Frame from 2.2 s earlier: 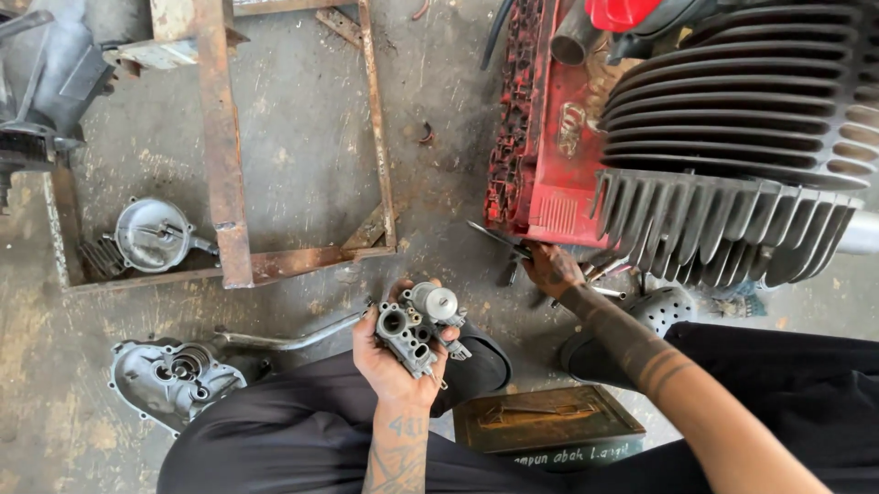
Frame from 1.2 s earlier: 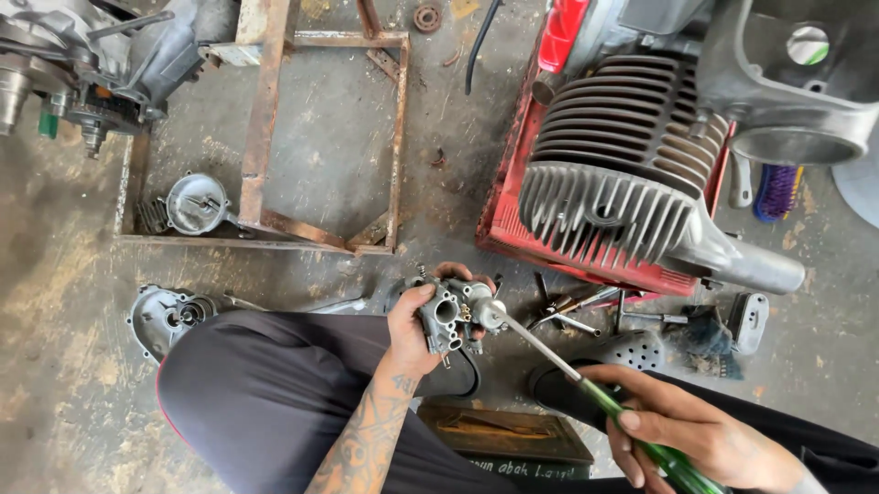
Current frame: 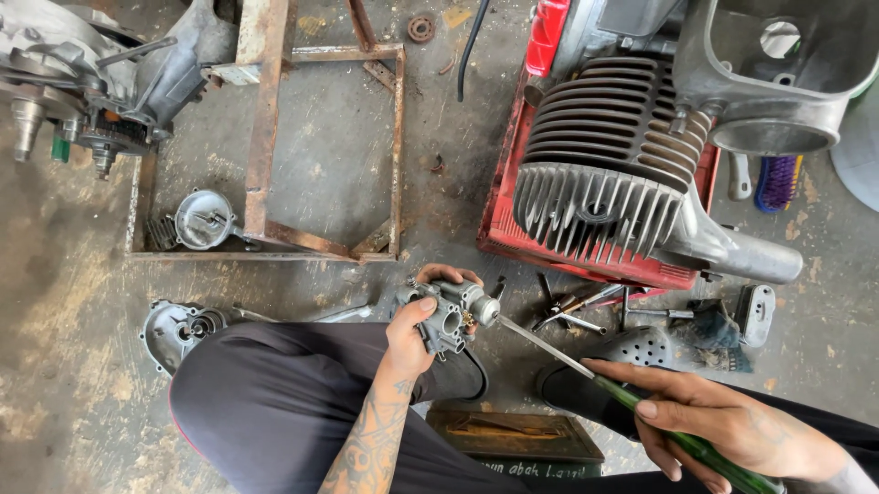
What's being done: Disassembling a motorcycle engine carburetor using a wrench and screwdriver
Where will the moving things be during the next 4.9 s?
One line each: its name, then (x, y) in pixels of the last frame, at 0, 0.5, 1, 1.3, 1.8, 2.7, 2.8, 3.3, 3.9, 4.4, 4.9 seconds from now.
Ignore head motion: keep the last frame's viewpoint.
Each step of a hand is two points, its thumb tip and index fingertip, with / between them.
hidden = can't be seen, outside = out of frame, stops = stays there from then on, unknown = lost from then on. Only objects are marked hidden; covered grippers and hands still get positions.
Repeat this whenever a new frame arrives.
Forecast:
grey metal carburetor body: (442, 317) (446, 318) (438, 323) (427, 325) (445, 321) (496, 347) (500, 352) stops
green-handled flat screwdriver: (626, 398) (624, 395) (592, 387) (580, 388) (595, 365) (571, 339) (554, 341) (551, 338) (555, 334) (553, 342) (554, 343)
round silver carburetor cap: (486, 310) (486, 313) (476, 319) (467, 323) (482, 316) (537, 346) (541, 351) (548, 354) stops
float chamber cover with white float: (471, 298) (473, 305) (463, 311) (453, 315) (470, 308) (525, 338) hidden hidden hidden hidden hidden
left hand: (429, 304)/(454, 279) (444, 323)/(461, 292) (441, 332)/(455, 302) (437, 331)/(450, 303) (455, 328)/(463, 299) (488, 319)/(509, 312) (493, 324)/(512, 318) stops
right hand: (645, 406)/(591, 368) (636, 409)/(589, 369) (622, 424)/(580, 376) (606, 422)/(570, 371) (608, 387)/(606, 335) (564, 361)/(568, 355) (554, 361)/(563, 361) (557, 357)/(564, 359) (559, 360)/(566, 353) (561, 371)/(564, 346) (563, 369)/(561, 349)

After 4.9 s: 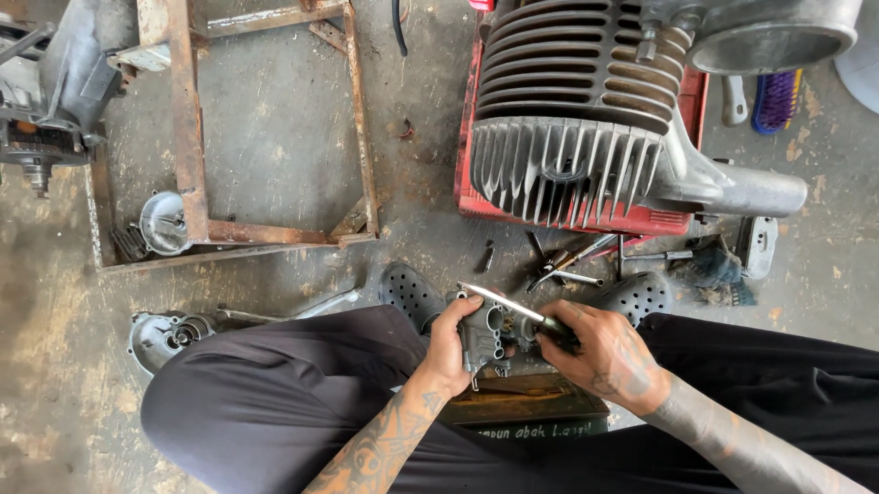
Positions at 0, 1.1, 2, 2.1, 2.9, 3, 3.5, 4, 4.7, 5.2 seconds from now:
green-handled flat screwdriver: (534, 316) (527, 325) (522, 320) (532, 303) (517, 335) (526, 325) (520, 318) (515, 329) (517, 326) (522, 315)
right hand: (546, 342)/(542, 320) (538, 343)/(536, 318) (542, 335)/(549, 288) (546, 325)/(550, 295) (543, 341)/(537, 314) (538, 338)/(538, 310) (534, 333)/(539, 320) (535, 341)/(534, 317) (535, 339)/(533, 313) (533, 337)/(540, 322)

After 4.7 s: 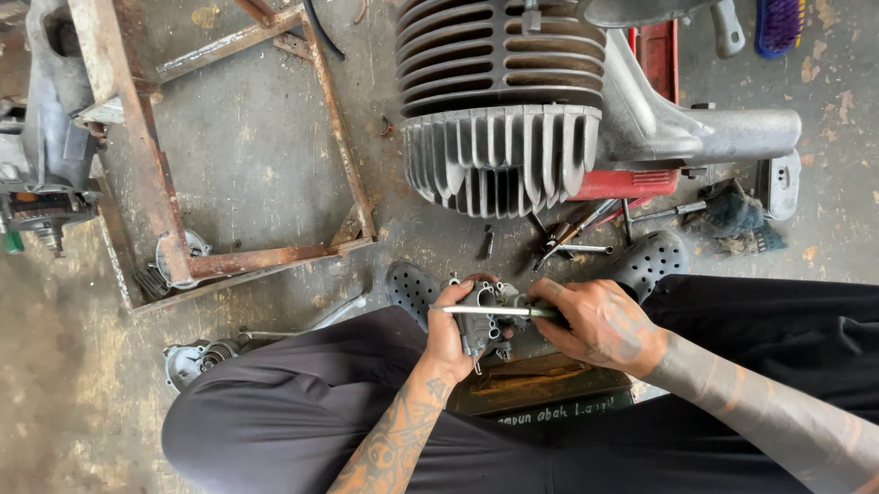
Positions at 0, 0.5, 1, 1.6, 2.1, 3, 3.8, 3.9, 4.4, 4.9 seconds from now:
grey metal carburetor body: (479, 318) (484, 322) (481, 315) (472, 308) (474, 307) (480, 314) (486, 312) (486, 312) (484, 312) (466, 307)
green-handled flat screwdriver: (519, 312) (523, 299) (513, 316) (511, 278) (499, 305) (513, 305) (512, 314) (513, 318) (516, 303) (527, 283)
float chamber cover with white float: (508, 296) (510, 308) (510, 298) (496, 288) (498, 288) (506, 292) (510, 298) (510, 298) (508, 294) (491, 293)
left hand: (465, 282)/(491, 279) (468, 283)/(495, 279) (463, 280)/(490, 275) (454, 275)/(479, 266) (457, 275)/(486, 268) (464, 280)/(488, 273) (469, 277)/(493, 274) (470, 277)/(494, 274) (471, 276)/(494, 272) (445, 269)/(465, 264)
right hand: (539, 322)/(534, 295) (536, 321)/(543, 304) (536, 326)/(534, 299) (532, 296)/(538, 287) (532, 309)/(531, 286) (531, 316)/(529, 295) (531, 322)/(529, 302) (530, 324)/(527, 306) (530, 319)/(536, 294) (534, 299)/(534, 277)

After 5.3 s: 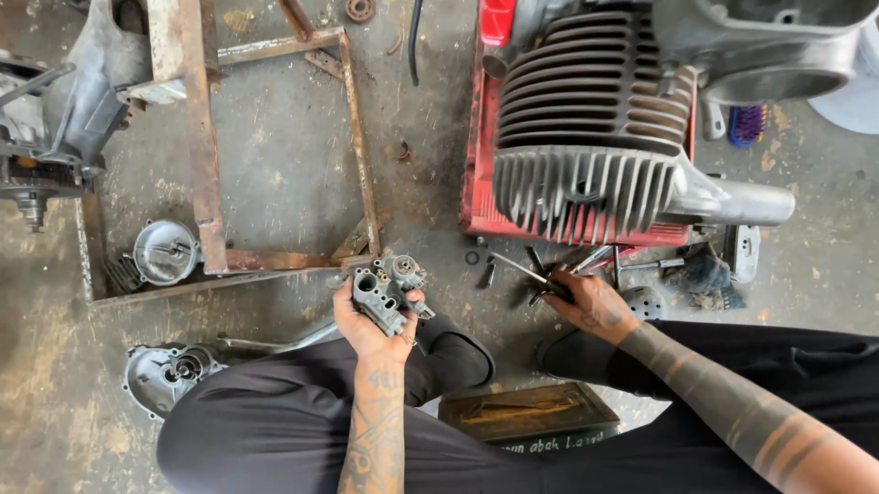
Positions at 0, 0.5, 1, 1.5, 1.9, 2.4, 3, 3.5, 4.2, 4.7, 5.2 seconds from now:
grey metal carburetor body: (386, 294) (380, 303) (395, 302) (409, 308) (432, 312) (489, 334) (488, 331) (488, 330) (410, 304) (385, 300) (385, 293)
green-handled flat screwdriver: (544, 281) (520, 270) (493, 262) (587, 341) (576, 320) (549, 315) (546, 322) (542, 318) (560, 304) (490, 277) (478, 262)
float chamber cover with white float: (407, 270) (407, 280) (426, 283) (445, 294) (463, 299) (520, 323) (520, 322) (520, 321) (435, 283) (412, 276) (418, 273)
left hand: (346, 266)/(368, 260) (339, 282)/(371, 259) (353, 281)/(389, 259) (371, 289)/(406, 263) (403, 288)/(436, 272) (465, 305)/(497, 298) (469, 302)/(496, 297) (469, 301)/(497, 300) (377, 289)/(402, 273) (339, 275)/(364, 268) (347, 268)/(372, 262)
right hand: (547, 301)/(549, 282) (527, 285)/(523, 270) (505, 275)/(500, 258) (595, 362)/(561, 330) (568, 357)/(566, 354) (541, 345)/(549, 338) (549, 345)/(548, 324) (547, 344)/(547, 325) (566, 333)/(563, 318) (501, 288)/(499, 272) (490, 274)/(491, 257)

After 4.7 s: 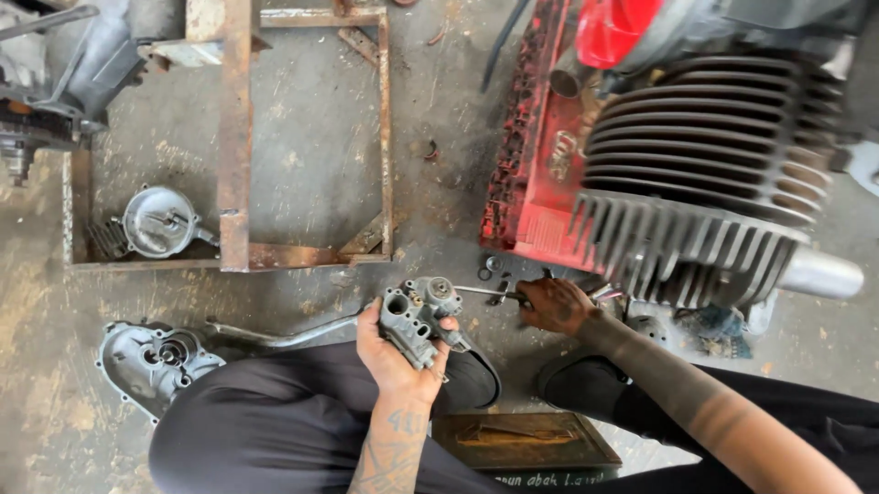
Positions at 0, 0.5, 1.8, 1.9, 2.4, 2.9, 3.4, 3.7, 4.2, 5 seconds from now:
grey metal carburetor body: (416, 320) (418, 314) (447, 329) (448, 326) (411, 307) (403, 321) (407, 324) (403, 316) (418, 307) (414, 350)
green-handled flat screwdriver: (510, 295) (496, 276) hidden hidden (519, 327) (519, 327) (519, 327) (519, 327) (519, 327) (492, 306)
float chamber cover with white float: (441, 292) (445, 289) (490, 327) (491, 326) (493, 286) (507, 291) (529, 283) stops
left hand: (371, 288)/(396, 281) (381, 282)/(407, 277) (412, 296)/(446, 275) (412, 296)/(445, 275) (366, 285)/(403, 259) (350, 304)/(395, 270) (348, 308)/(400, 266) (352, 297)/(403, 263) (370, 285)/(417, 258) (390, 347)/(425, 298)
right hand: (521, 310)/(521, 292) (508, 291)/(511, 273) (479, 336)/(489, 296) (482, 332)/(493, 297) (503, 302)/(510, 264) (499, 307)/(501, 275) (544, 286)/(558, 272) (534, 291)/(547, 279) (523, 302)/(537, 289) (501, 326)/(495, 295)

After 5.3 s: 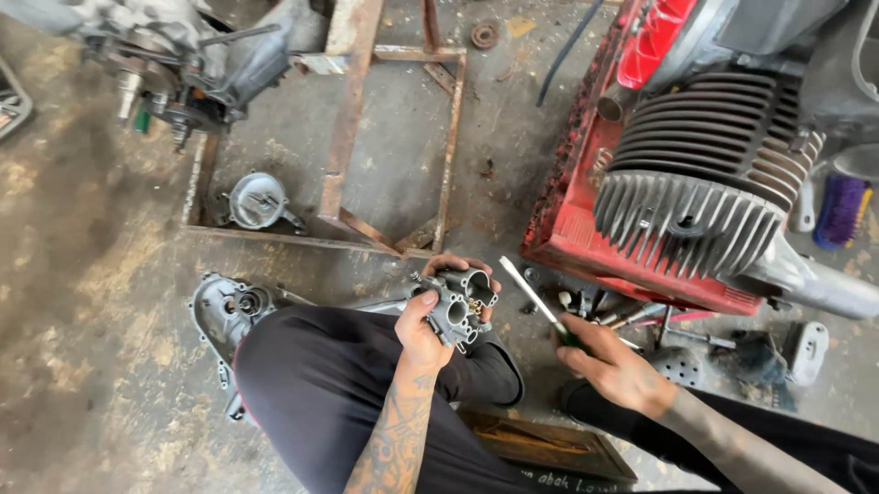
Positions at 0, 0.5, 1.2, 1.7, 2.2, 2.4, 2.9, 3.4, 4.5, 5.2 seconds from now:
grey metal carburetor body: (456, 305) (527, 332) (534, 335) (523, 330) (464, 302) (468, 309) (459, 299) (453, 297) (523, 331) (458, 295)
green-handled flat screwdriver: (555, 322) (595, 310) (595, 317) (608, 316) (578, 322) (552, 301) (542, 286) (552, 321) (576, 320) (575, 314)
left hand: (433, 295)/(463, 268) (532, 317)/(542, 299) (537, 318)/(546, 302) (521, 310)/(532, 296) (437, 280)/(458, 262) (443, 284)/(464, 268) (443, 279)/(463, 264) (428, 279)/(448, 261) (527, 315)/(526, 302) (421, 272)/(455, 257)
right hand: (562, 353)/(555, 336) (570, 339)/(571, 341) (572, 339)/(571, 339) (583, 341)/(581, 335) (578, 342)/(581, 328) (564, 317)/(560, 300) (548, 296)/(548, 283) (558, 332)/(569, 338) (567, 344)/(576, 340) (576, 332)/(578, 328)

